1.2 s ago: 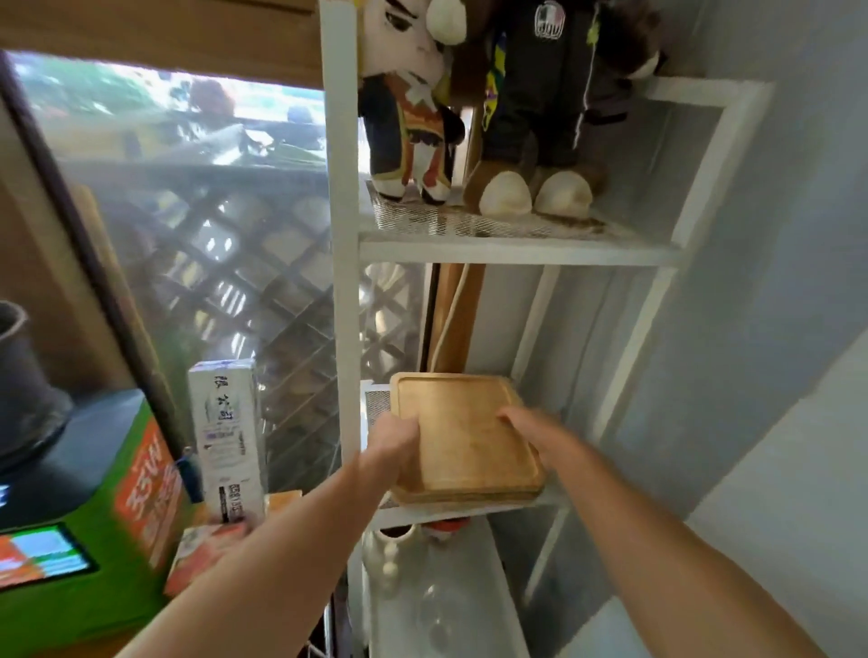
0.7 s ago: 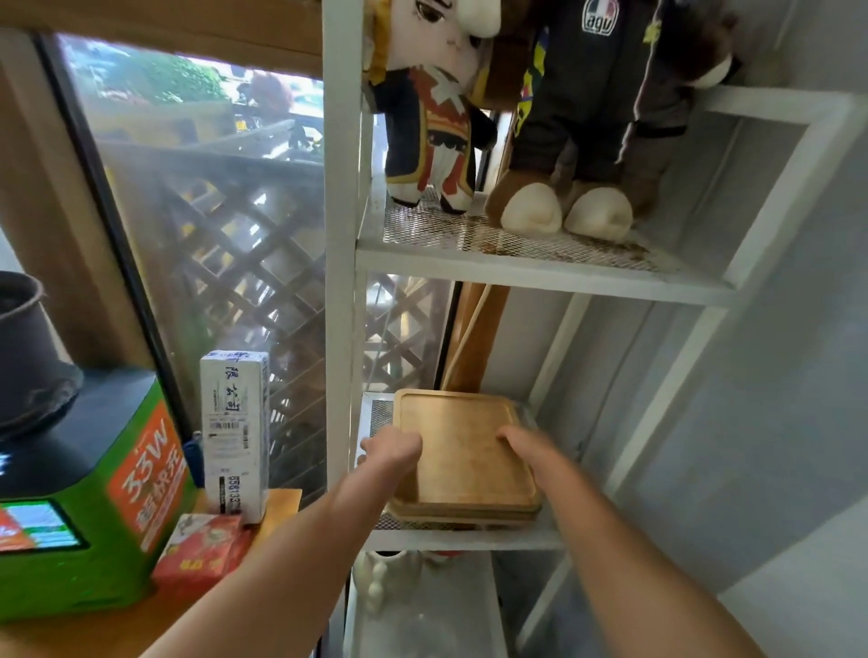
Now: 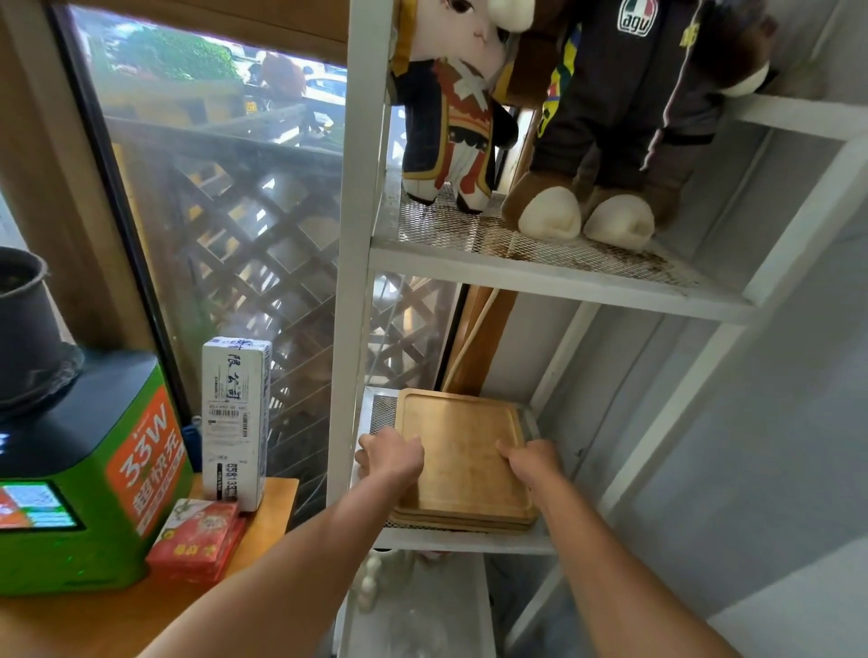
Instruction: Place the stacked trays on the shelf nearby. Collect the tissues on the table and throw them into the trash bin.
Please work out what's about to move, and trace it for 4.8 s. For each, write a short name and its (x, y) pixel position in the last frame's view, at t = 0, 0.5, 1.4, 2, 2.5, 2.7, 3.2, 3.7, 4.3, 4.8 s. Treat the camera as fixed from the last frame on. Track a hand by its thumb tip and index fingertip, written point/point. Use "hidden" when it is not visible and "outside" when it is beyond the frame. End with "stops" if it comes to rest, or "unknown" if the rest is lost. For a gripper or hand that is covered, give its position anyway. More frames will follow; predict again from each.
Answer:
stack of wooden trays: (461, 457) (456, 445) (504, 435) stops
left hand: (412, 433)/(393, 439) (419, 459)/(392, 448) outside outside outside outside outside outside outside outside
right hand: (496, 440)/(510, 454) (501, 455)/(512, 462) outside outside outside outside outside outside outside outside

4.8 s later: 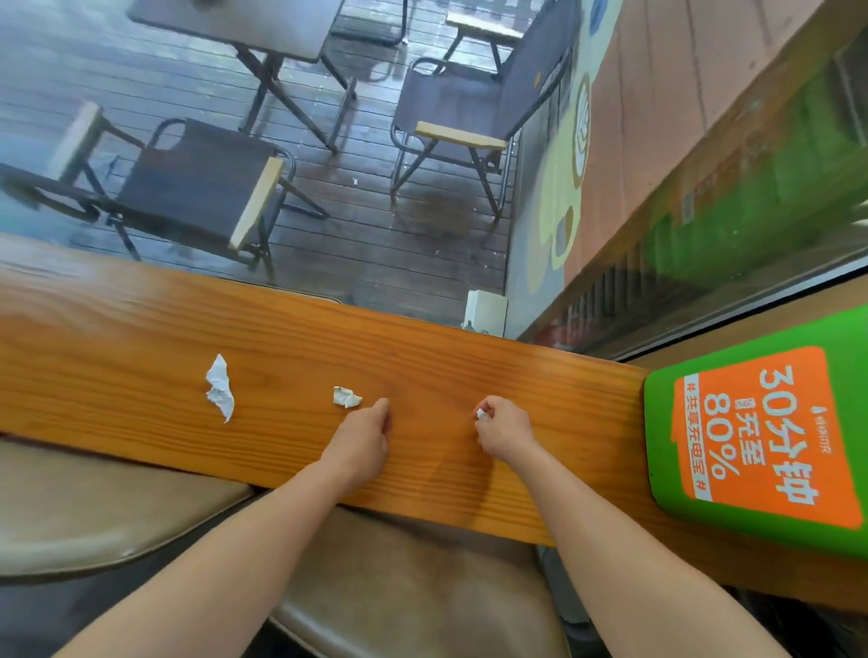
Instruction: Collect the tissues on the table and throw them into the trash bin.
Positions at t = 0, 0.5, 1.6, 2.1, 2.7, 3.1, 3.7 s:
long crumpled white tissue: (220, 387) (220, 387) (222, 427) (297, 455) hidden hidden outside
small twisted white tissue: (481, 414) (370, 401) hidden hidden hidden hidden hidden
left hand: (379, 429)/(389, 433) (238, 436)/(260, 441) (214, 404)/(208, 410) (273, 451)/(297, 451) outside outside outside
right hand: (485, 420)/(472, 419) (373, 403)/(361, 408) (323, 435)/(325, 438) (412, 537)/(382, 546) outside outside outside

